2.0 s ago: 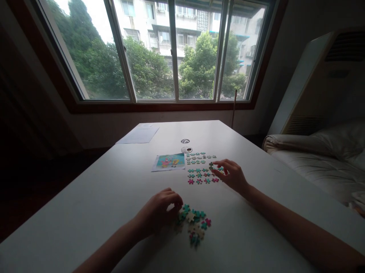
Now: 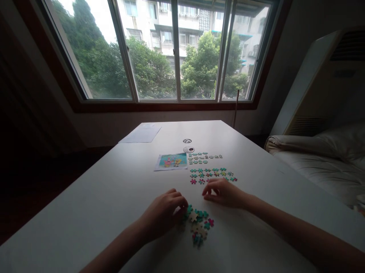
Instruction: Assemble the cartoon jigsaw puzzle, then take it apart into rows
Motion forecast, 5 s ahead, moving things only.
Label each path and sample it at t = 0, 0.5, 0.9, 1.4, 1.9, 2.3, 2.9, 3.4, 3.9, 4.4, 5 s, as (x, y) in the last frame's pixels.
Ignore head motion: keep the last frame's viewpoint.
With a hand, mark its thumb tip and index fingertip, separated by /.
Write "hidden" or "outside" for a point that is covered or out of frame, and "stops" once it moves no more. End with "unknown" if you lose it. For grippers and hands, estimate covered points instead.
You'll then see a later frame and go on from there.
teal jigsaw piece: hidden (198, 216) (200, 211) (203, 210) (199, 209) (198, 201) (205, 190) (214, 174) (214, 174) (214, 174) (215, 169)
left hand: (183, 208)/(186, 212) (194, 218)/(196, 218) (195, 214)/(195, 218) (191, 213)/(194, 216) (194, 210)/(194, 216) (192, 202)/(191, 208) (189, 205)/(189, 211) (188, 212)/(188, 214) (187, 213)/(188, 216) (187, 213)/(188, 218) (188, 220)/(190, 222)
right hand: (206, 197)/(205, 197) (208, 218)/(203, 215) (203, 212)/(201, 210) (203, 206)/(200, 202) (202, 207)/(201, 202) (204, 202)/(203, 199) (212, 191)/(210, 191) (220, 176)/(219, 176) (220, 176)/(219, 175) (220, 176)/(219, 175) (220, 170)/(219, 169)

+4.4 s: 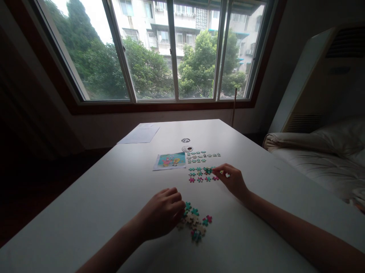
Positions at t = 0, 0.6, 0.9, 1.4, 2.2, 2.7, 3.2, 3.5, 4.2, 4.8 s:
teal jigsaw piece: (208, 171) (209, 166) (212, 156) (226, 165) stops
teal jigsaw piece: hidden hidden hidden hidden hidden hidden (191, 197) (194, 197) (194, 197) (207, 173)
left hand: (183, 209)/(183, 214) (184, 215)/(186, 217) (180, 214)/(183, 216) (181, 215)/(184, 215) (181, 218)/(186, 215) (188, 221)/(188, 220) (189, 196)/(187, 203) (192, 197)/(190, 204) (192, 197)/(190, 205) (186, 197)/(185, 202)
right hand: (215, 172)/(214, 172) (215, 167)/(214, 166) (217, 157)/(216, 157) (230, 166)/(230, 166) (230, 167)/(229, 167) (211, 181)/(210, 182) (199, 204)/(199, 200) (198, 200)/(199, 197) (199, 199)/(198, 198) (213, 175)/(212, 175)

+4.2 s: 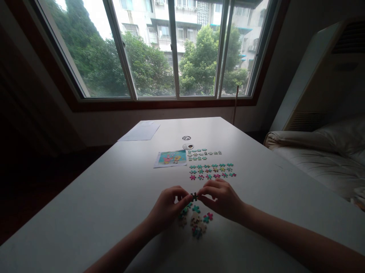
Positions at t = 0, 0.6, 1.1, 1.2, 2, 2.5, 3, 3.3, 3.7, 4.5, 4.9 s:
teal jigsaw piece: (194, 196) (208, 171) (209, 171) (209, 171) (221, 164) (237, 170) stops
teal jigsaw piece: hidden (188, 204) (188, 204) (188, 204) (188, 204) (188, 204) (188, 204) (188, 204) (188, 204) (187, 200) (191, 194)
left hand: (193, 196)/(190, 204) (186, 195)/(186, 201) (185, 196)/(185, 202) (185, 196)/(184, 202) (185, 196)/(185, 202) (185, 196)/(185, 202) (185, 196)/(185, 202) (185, 196)/(185, 202) (186, 202)/(189, 205) (183, 199)/(189, 198) (189, 196)/(188, 196)
right hand: (200, 198)/(199, 197) (214, 174)/(213, 174) unknown

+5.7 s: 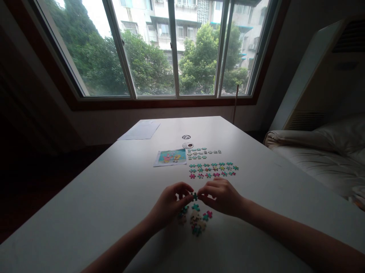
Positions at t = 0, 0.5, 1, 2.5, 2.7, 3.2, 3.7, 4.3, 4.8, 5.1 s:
teal jigsaw piece: (195, 196) (210, 170) (209, 170) (243, 168) (242, 169) (239, 166) (236, 165) stops
pink and teal jigsaw piece: (208, 215) (208, 215) (208, 215) (208, 215) (208, 215) (208, 215) (208, 215) (208, 215) (208, 214) (203, 208)
left hand: (193, 196)/(193, 195) (181, 192)/(182, 193) (181, 192)/(182, 194) (181, 193)/(183, 195) (181, 193)/(183, 195) (181, 193)/(183, 195) (181, 193)/(183, 194) (188, 209)/(194, 208) (185, 199)/(189, 201) (193, 208)/(195, 210)
right hand: (201, 197)/(199, 196) (217, 172)/(215, 172) (216, 173)/(214, 173) (245, 168)/(246, 169) (245, 169)/(246, 169) (242, 166)/(241, 166) (239, 165)/(238, 164) (221, 176)/(219, 176) (214, 216)/(209, 212) (208, 211)/(206, 208)

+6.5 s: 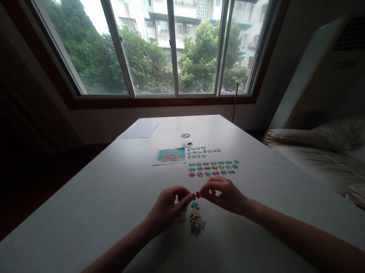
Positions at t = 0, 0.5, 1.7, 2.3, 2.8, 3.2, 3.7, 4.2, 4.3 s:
pink and teal jigsaw piece: (196, 196) (210, 168) (240, 173) stops
dark multicolored jigsaw piece: hidden hidden hidden hidden (189, 188) (196, 193) (195, 196) (208, 173) (208, 173)
left hand: (192, 196)/(192, 202) (184, 197)/(184, 202) (176, 209)/(176, 211) (175, 204)/(174, 210) (188, 189)/(186, 194) (196, 196)/(192, 202) (196, 199)/(193, 206) (157, 205)/(161, 200) (155, 209)/(160, 201)
right hand: (202, 197)/(202, 196) (218, 171)/(217, 171) (243, 174)/(243, 175) (240, 173)/(241, 173) (207, 188)/(208, 184) (197, 202)/(201, 192) (198, 204)/(198, 195) (211, 178)/(210, 171) (211, 178)/(210, 171)

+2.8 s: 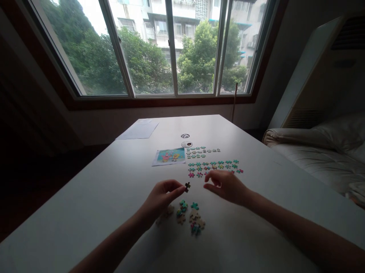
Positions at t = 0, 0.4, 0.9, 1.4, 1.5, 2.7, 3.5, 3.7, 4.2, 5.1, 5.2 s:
dark multicolored jigsaw piece: (187, 187) (195, 191) (193, 194) (207, 172) (206, 171) (220, 149) (222, 149) (222, 149) (222, 149) hidden hidden
green jigsaw piece: hidden hidden hidden hidden hidden hidden (189, 193) (190, 194) (210, 164) (209, 152) (208, 153)
left hand: (187, 187)/(185, 193) (195, 194)/(191, 201) (195, 198)/(192, 205) (156, 204)/(160, 199) (153, 209)/(159, 201) (177, 213)/(184, 207) (189, 195)/(186, 187) (190, 195)/(187, 189) (175, 196)/(177, 197) (174, 208)/(180, 208) (173, 209)/(180, 210)
right hand: (206, 186)/(207, 183) (196, 201)/(200, 191) (197, 203)/(196, 194) (210, 177)/(209, 170) (210, 177)/(209, 170) (221, 151)/(221, 148) (196, 196)/(194, 193) (195, 197)/(195, 196) (216, 166)/(215, 166) (211, 152)/(211, 152) (211, 154)/(210, 154)

